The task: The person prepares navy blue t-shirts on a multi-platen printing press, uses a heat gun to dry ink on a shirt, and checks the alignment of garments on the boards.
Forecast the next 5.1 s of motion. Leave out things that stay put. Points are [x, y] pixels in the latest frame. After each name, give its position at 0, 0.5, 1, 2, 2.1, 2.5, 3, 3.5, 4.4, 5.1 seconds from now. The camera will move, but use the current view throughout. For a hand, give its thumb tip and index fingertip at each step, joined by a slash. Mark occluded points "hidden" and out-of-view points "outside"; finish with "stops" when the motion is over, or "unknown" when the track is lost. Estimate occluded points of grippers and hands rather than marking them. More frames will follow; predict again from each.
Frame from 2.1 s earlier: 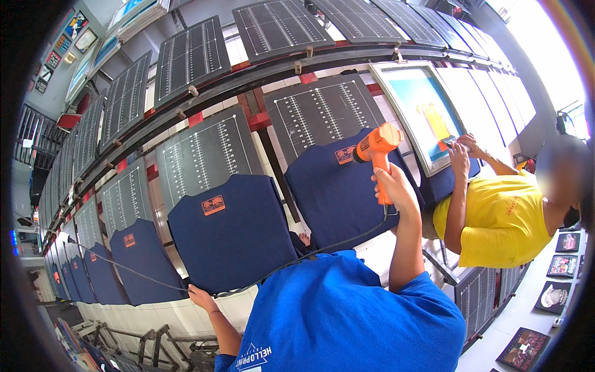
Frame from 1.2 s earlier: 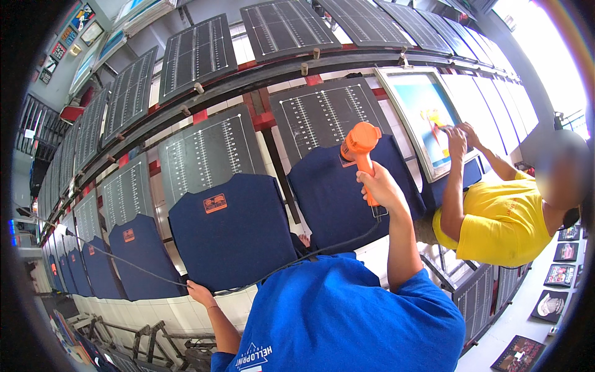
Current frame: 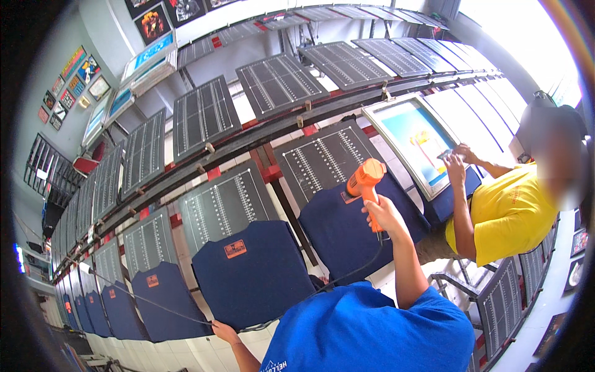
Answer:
orange heat gun: [366, 181] [323, 234] [306, 268] [334, 256] [338, 255] [360, 255] [461, 229] [494, 198] [449, 131] [445, 133]
black power cord: [214, 324] [212, 319] [212, 318] [211, 322] [211, 322] [211, 321] [237, 325] [269, 327] [406, 242] [404, 238]
left hand: [212, 319]/[217, 321] [216, 317]/[213, 315] [219, 315]/[217, 314] [212, 317]/[211, 318] [211, 318]/[211, 317] [215, 315]/[215, 316] [222, 308]/[220, 311] [260, 318]/[258, 320] [407, 237]/[406, 238] [403, 231]/[401, 235]
right hand: [365, 203]/[366, 203] [314, 264]/[311, 253] [301, 285]/[301, 266] [321, 276]/[325, 258] [323, 276]/[328, 257] [345, 271]/[349, 259] [447, 234]/[446, 235] [488, 208]/[488, 205] [452, 140]/[451, 143] [449, 141]/[450, 145]

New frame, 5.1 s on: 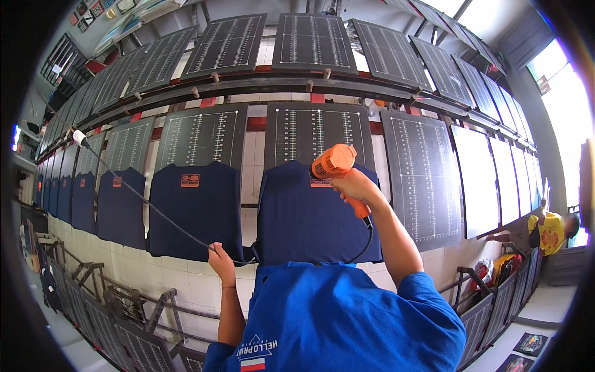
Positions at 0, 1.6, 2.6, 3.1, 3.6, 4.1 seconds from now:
orange heat gun: [337, 167] [344, 169] [352, 178] [361, 179] [365, 181] [366, 184]
right hand: [334, 182]/[336, 188] [340, 186]/[340, 186] [351, 193]/[350, 194] [356, 195]/[355, 193] [360, 197]/[360, 194] [363, 200]/[362, 198]

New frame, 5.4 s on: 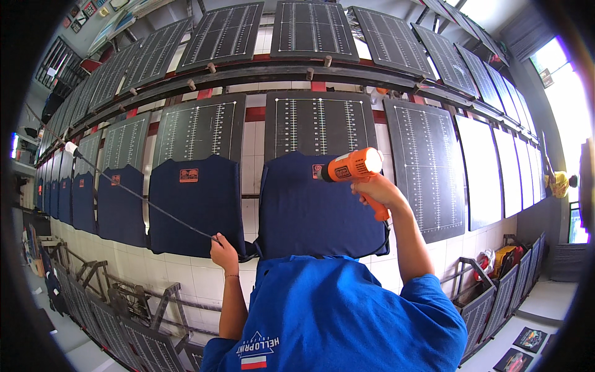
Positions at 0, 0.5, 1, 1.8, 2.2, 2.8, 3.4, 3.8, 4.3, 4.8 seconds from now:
orange heat gun: [356, 170] [347, 170] [339, 162] [475, 291] [509, 306] [543, 226] [515, 110] [475, 88] [456, 85] [457, 89]
black power cord: [218, 240] [217, 240] [228, 262] [385, 269] [471, 239] [440, 131] [461, 101] [432, 81] [418, 81] [434, 92]
left hand: [218, 234]/[220, 237] [219, 233]/[221, 237] [236, 262]/[238, 268] [390, 275]/[390, 271] [481, 242]/[478, 243] [437, 124]/[441, 127] [458, 94]/[459, 100] [421, 74]/[423, 78] [411, 82]/[407, 77] [417, 110]/[415, 108]
right hand: [355, 188]/[354, 186] [346, 188]/[346, 187] [329, 177]/[330, 180] [454, 294]/[451, 279] [486, 315]/[491, 296] [520, 233]/[521, 226] [504, 127]/[506, 119] [474, 100]/[473, 91] [457, 99]/[455, 92] [458, 102]/[454, 93]

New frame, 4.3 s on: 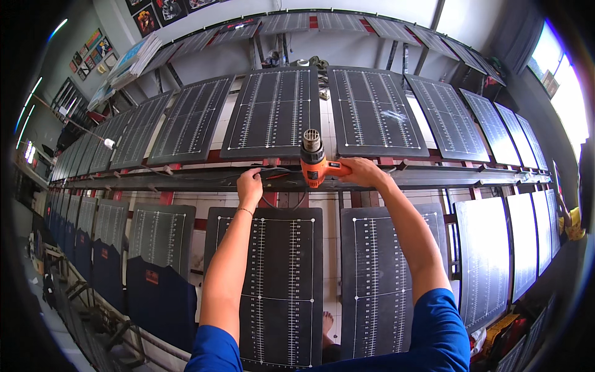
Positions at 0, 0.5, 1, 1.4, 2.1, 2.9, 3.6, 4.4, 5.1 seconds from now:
orange heat gun: [317, 164] [331, 167] [327, 171] [330, 172] [318, 177] stops
black power cord: [262, 171] [270, 187] stops
navy t-shirt with orange print: [160, 303] [160, 303] [160, 303] [160, 303] [160, 303] [139, 311] [112, 342] [102, 278] [157, 312]
left hand: [256, 173]/[255, 166] [232, 223]/[233, 220] [229, 352]/[231, 351] outside [193, 350]/[196, 349] [136, 335]/[139, 338] [123, 316]/[132, 322] [46, 275]/[48, 257] [151, 329]/[156, 325]
right hand: [342, 181]/[342, 168] [353, 183]/[348, 168] [344, 175]/[350, 166] [357, 183]/[365, 158] outside/[213, 367] [142, 350]/[146, 341] unknown

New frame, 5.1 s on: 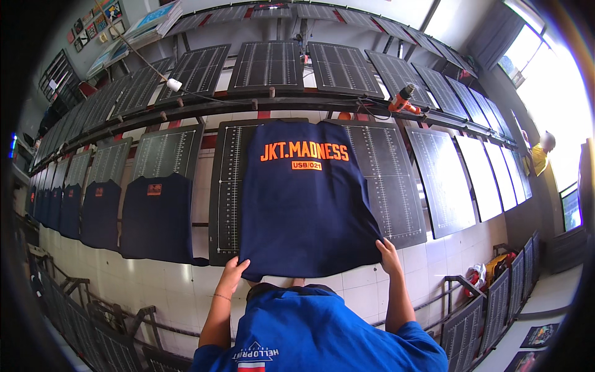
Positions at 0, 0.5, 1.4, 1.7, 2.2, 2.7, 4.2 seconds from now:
navy t-shirt with orange print: [158, 219] [158, 219] [134, 238] [94, 232] [282, 160] [315, 202] [280, 232]
left hand: [249, 261]/[252, 257] [214, 254]/[205, 255] [93, 246]/[96, 231] unknown
right hand: [376, 241]/[372, 242] [364, 273]/[373, 279] [146, 246]/[143, 235] [156, 267]/[149, 248] [432, 94]/[434, 84] [510, 215]/[504, 217] [411, 260]/[408, 236]

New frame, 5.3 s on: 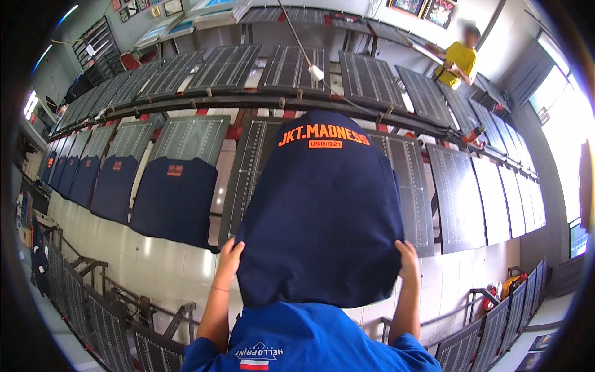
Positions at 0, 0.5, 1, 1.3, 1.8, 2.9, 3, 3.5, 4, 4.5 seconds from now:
navy t-shirt with orange print: [174, 200] [174, 200] [167, 198] [132, 203] [79, 206] [341, 231] [337, 230] [319, 215] [315, 203] [208, 227]
left hand: [242, 243]/[246, 239] [238, 261]/[227, 258] [165, 237]/[174, 237] [122, 229]/[131, 222] unknown
right hand: [398, 242]/[397, 240] [381, 273]/[383, 271] [204, 262]/[205, 240] [152, 247]/[149, 235] [151, 237]/[143, 215] [468, 271]/[456, 260] [458, 270]/[446, 261] [388, 282]/[384, 283] [376, 260]/[376, 256] [434, 237]/[428, 217]

